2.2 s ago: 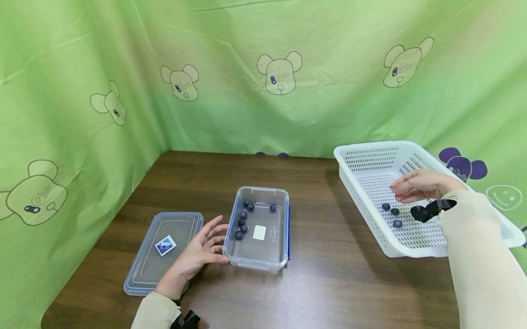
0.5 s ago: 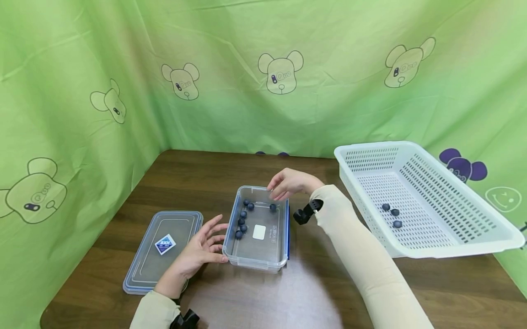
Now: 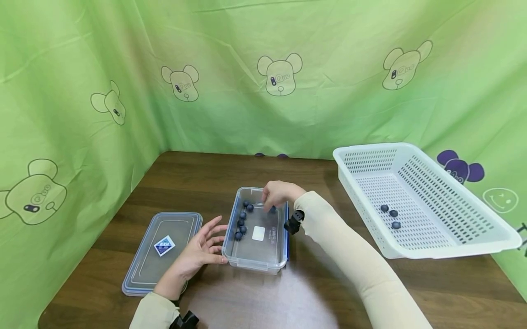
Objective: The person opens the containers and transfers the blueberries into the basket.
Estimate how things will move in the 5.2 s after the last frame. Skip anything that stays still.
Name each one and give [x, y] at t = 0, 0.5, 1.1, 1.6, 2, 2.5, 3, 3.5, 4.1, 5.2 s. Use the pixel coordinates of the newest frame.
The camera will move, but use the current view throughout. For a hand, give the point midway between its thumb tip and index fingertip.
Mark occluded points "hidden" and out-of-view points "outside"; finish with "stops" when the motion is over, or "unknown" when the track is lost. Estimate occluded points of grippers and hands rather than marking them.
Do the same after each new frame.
blueberry: [272, 209] [265, 215] [261, 219] [261, 216] [266, 205] [291, 189] [326, 176] [361, 173] [379, 193] [380, 211]
right hand: [278, 208] [275, 213] [273, 218] [273, 215] [281, 204] [305, 189] [339, 176] [377, 173] [394, 193] [395, 202]

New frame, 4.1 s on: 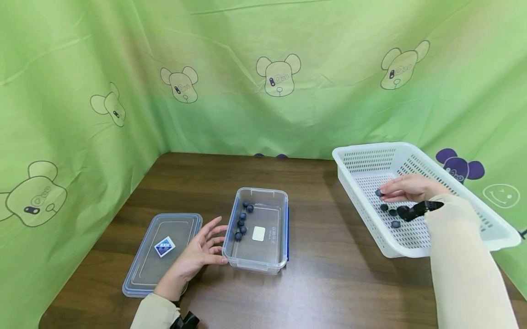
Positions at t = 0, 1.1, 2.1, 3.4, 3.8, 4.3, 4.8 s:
blueberry: [379, 192] [380, 210] stops
right hand: [394, 191] [395, 201] [354, 172] [270, 204] [263, 210] stops

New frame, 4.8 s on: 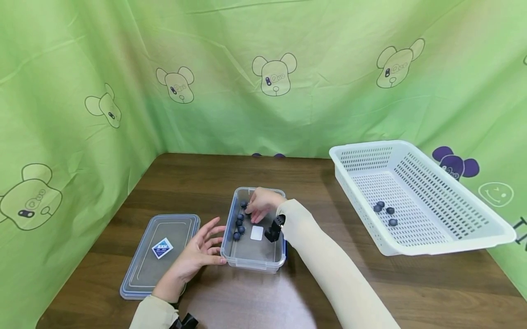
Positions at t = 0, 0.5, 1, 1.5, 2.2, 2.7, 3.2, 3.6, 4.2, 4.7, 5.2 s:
blueberry: [248, 214] [256, 204] [275, 194] [305, 181] [358, 174] [378, 189] [389, 207] [386, 213] [387, 214] [387, 214] hidden
right hand: [261, 214] [269, 206] [289, 196] [319, 181] [371, 174] [392, 190] [402, 205] [401, 208] [400, 191] [376, 165] [334, 167]

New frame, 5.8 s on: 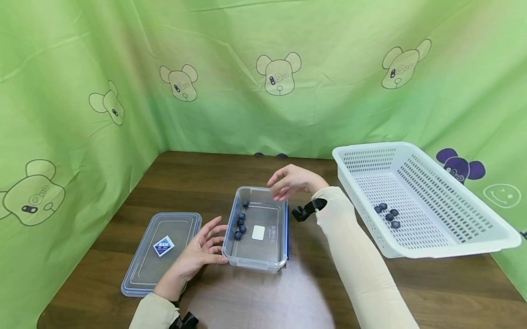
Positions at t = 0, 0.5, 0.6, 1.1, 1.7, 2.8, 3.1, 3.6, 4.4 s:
blueberry: [245, 203] [245, 203] [245, 203] [245, 203] [243, 209] [256, 198] [270, 190] [296, 181] [365, 170]

